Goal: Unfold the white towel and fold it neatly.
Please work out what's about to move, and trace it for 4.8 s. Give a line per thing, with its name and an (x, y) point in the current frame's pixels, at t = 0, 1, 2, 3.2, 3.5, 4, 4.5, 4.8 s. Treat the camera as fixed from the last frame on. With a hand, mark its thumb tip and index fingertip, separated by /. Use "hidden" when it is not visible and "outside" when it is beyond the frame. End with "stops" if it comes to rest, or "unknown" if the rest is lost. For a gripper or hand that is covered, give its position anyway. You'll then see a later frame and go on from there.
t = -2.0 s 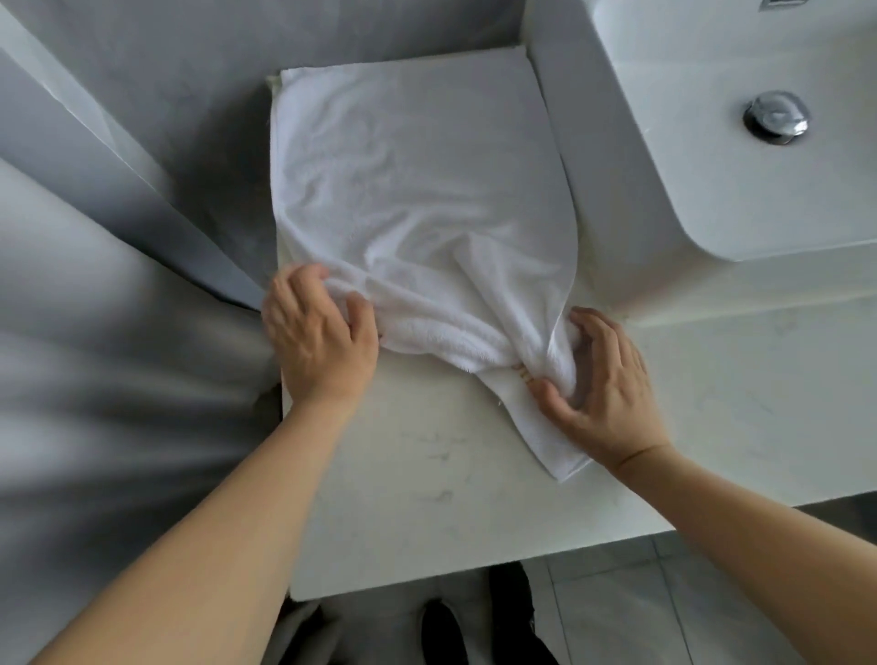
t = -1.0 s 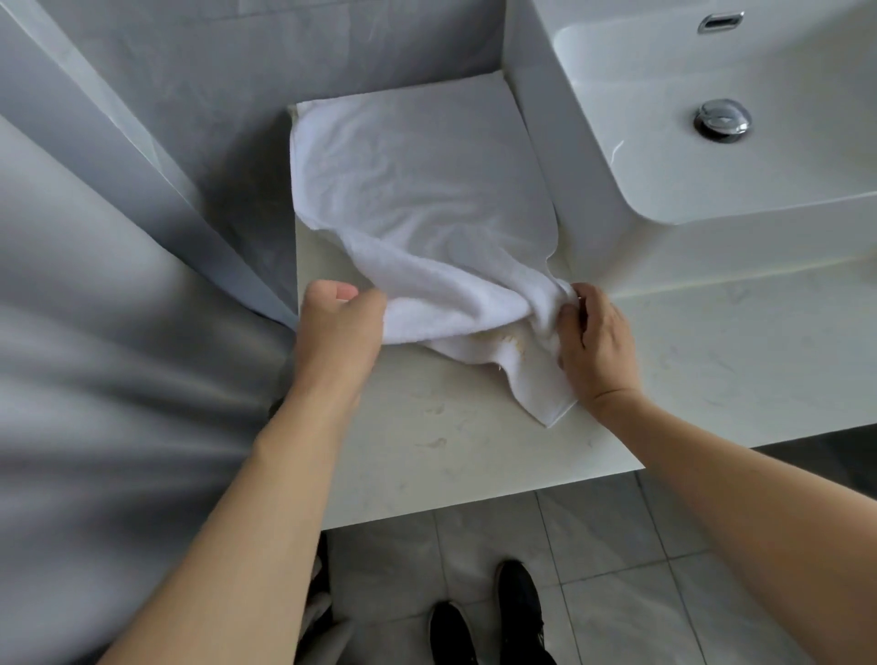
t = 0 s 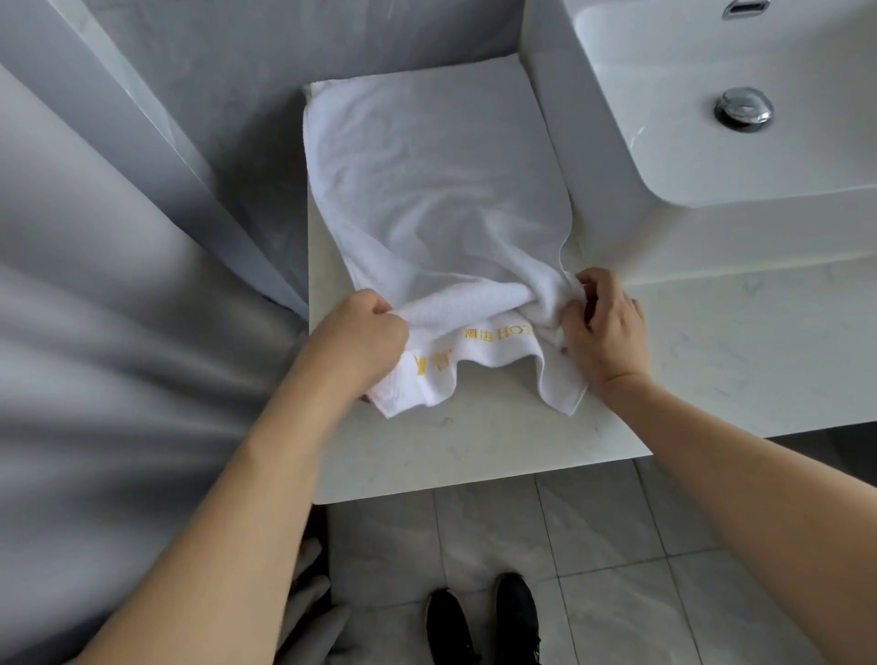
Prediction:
white hotel towel with gold lettering: (441, 226) (449, 286) (451, 300) (441, 245) (446, 244) (455, 241) (439, 241) (443, 244)
left hand: (381, 331)/(394, 325) (411, 446)/(396, 455) (409, 224)/(387, 184) (397, 110)/(364, 83) (451, 83)/(434, 54) (491, 94)/(471, 64) (404, 159)/(375, 128) (406, 157)/(375, 124)
right hand: (579, 308)/(578, 284) (586, 346)/(592, 394) (456, 195)/(456, 160) (467, 189)/(476, 149) (468, 188)/(477, 148) (481, 178)/(484, 146) (481, 187)/(486, 151) (449, 119)/(457, 99)

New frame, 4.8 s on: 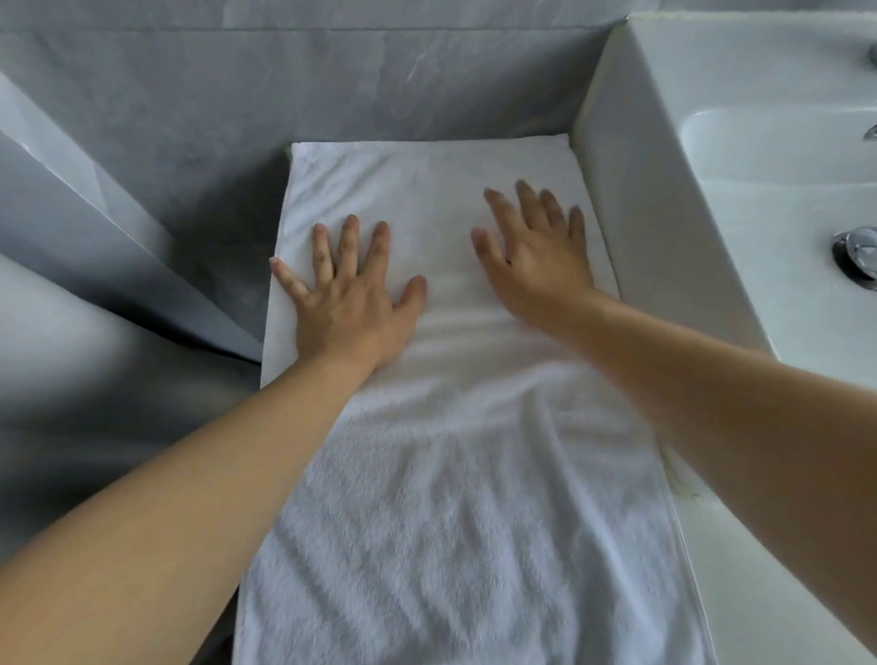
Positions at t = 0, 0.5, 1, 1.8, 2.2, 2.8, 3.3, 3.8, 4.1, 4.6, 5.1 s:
white hotel towel with gold lettering: (459, 391) (463, 372) (459, 364) (471, 403) (474, 416) (482, 497) (487, 538) (497, 570) (503, 581) outside (479, 491)
left hand: (419, 275)/(380, 219) (418, 275)/(380, 216) (419, 272)/(380, 214) (469, 455)/(450, 374) (476, 464)/(446, 370) (462, 469)/(425, 382) (458, 651)/(426, 542) outside outside outside (205, 625)/outside
right hand: (483, 231)/(493, 196) (498, 195)/(517, 156) (495, 213)/(525, 160) (528, 339)/(545, 282) (538, 344)/(559, 280) (560, 534)/(558, 442) outside/(606, 570) outside/(759, 659) outside outside (768, 583)/(738, 593)

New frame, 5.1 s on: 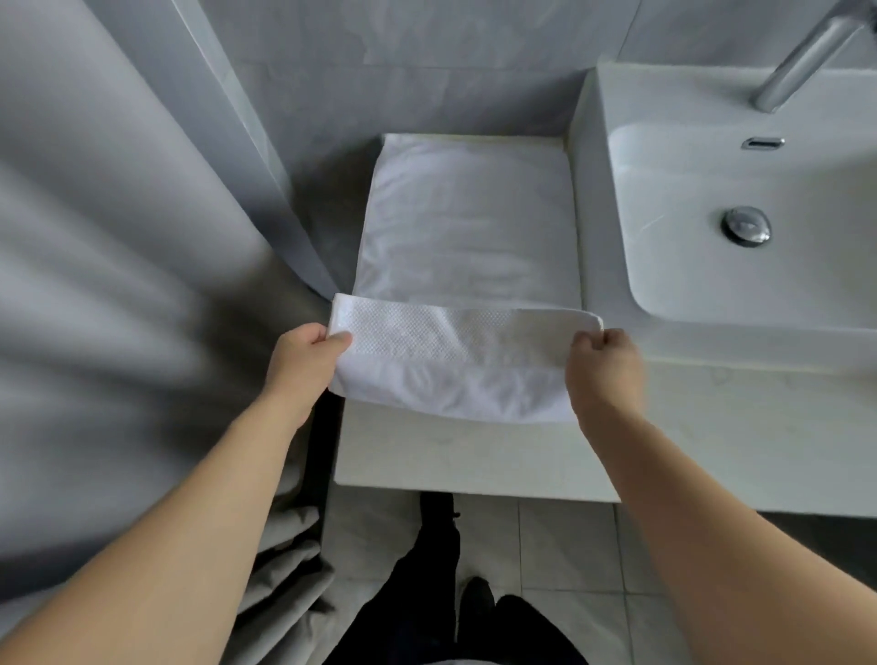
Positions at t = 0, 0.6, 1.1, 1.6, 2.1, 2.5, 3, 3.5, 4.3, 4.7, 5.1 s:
white hotel towel with gold lettering: (469, 288) (461, 223) (474, 227) (475, 226) (475, 223) (469, 229) (465, 218) (465, 223) (475, 237) stops
left hand: (346, 335)/(332, 358) (360, 171)/(361, 189) (387, 142)/(385, 153) (403, 136)/(388, 137) (399, 135)/(394, 134) (392, 138)/(385, 135) (392, 130)/(384, 139) (389, 131)/(376, 140) (450, 151)/(447, 144) (449, 140)/(442, 146) (451, 144)/(440, 151)
right hand: (592, 338)/(583, 350) (584, 167)/(587, 175) (562, 158)/(572, 155) (549, 162)/(562, 149) (544, 144)/(546, 142) (538, 147)/(542, 150) (526, 146)/(531, 139) (535, 140)/(539, 136) (496, 152)/(506, 157) (494, 139)/(518, 161) (490, 152)/(522, 168)

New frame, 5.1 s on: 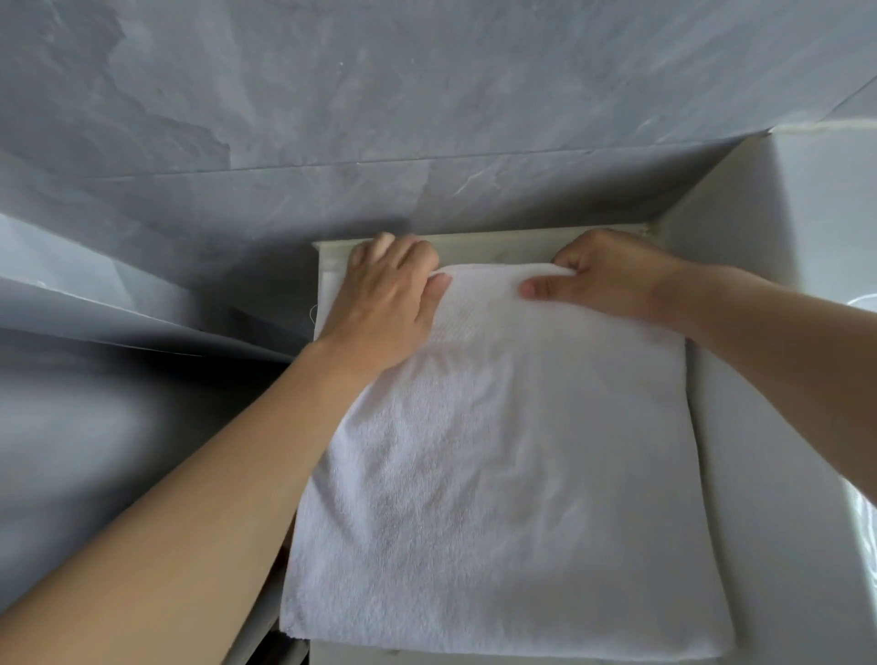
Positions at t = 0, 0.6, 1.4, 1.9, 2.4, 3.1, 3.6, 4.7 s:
white hotel towel with gold lettering: (507, 452) (510, 452) (502, 456) (499, 418) (503, 414) (498, 417) (495, 415) (512, 413)
left hand: (444, 271)/(424, 277) (436, 275)/(390, 287) (351, 286)/(350, 285) (457, 339)/(449, 278) (369, 282)/(319, 269) (301, 277)/(294, 278) (302, 276)/(291, 275) (460, 397)/(472, 387)
right hand: (518, 284)/(579, 301) (606, 311)/(611, 290) (594, 287)/(594, 289) (510, 323)/(505, 266) (608, 268)/(668, 219) (611, 242)/(633, 237) (620, 259)/(647, 236) (500, 321)/(491, 253)

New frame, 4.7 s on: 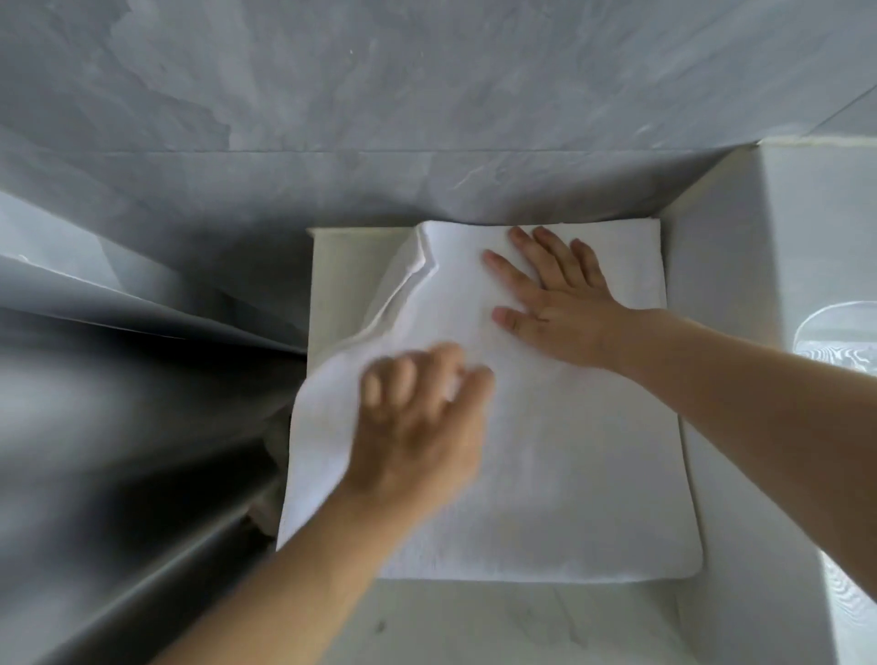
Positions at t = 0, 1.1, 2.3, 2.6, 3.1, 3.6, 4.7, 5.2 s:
white hotel towel with gold lettering: (500, 404) (494, 393) (488, 405) (503, 403) (494, 405) (496, 414) (495, 424) (494, 406)
left hand: (451, 388)/(463, 378) (457, 427)/(462, 419) (434, 325)/(411, 255) (488, 386)/(464, 313) (444, 419)/(430, 352) (438, 412)/(419, 341) (408, 408)/(367, 346) (411, 279)/(370, 231)
right hand: (491, 315)/(485, 248) (512, 299)/(497, 249) (555, 342)/(589, 283) (554, 343)/(587, 282) (556, 339)/(592, 282) (576, 453)/(603, 388) stops

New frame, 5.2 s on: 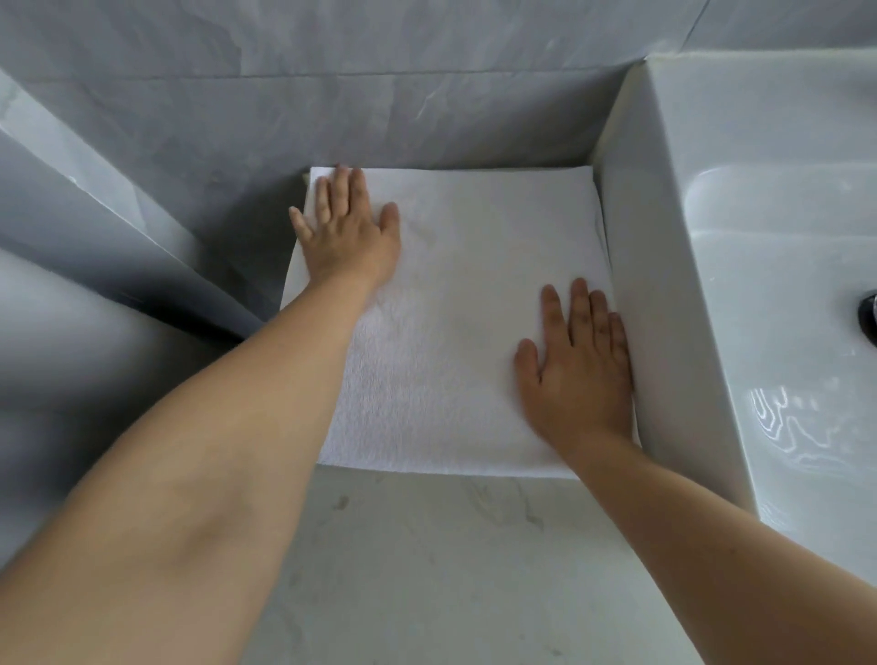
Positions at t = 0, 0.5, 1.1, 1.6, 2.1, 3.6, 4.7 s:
white hotel towel with gold lettering: (459, 318) (451, 318) (453, 304) (448, 264) (461, 244) (450, 241) (445, 238)
left hand: (386, 208)/(355, 175) (387, 465)/(420, 360) (372, 381)/(400, 370) (299, 236)/(280, 251) (319, 173)/(308, 196) (376, 218)/(352, 166) (593, 346)/(580, 286)
right hand: (531, 342)/(557, 289) (530, 343)/(556, 291) (517, 449)/(508, 367) (588, 226)/(578, 222) (570, 172)/(569, 164) (512, 215)/(546, 174) (813, 392)/(831, 299)

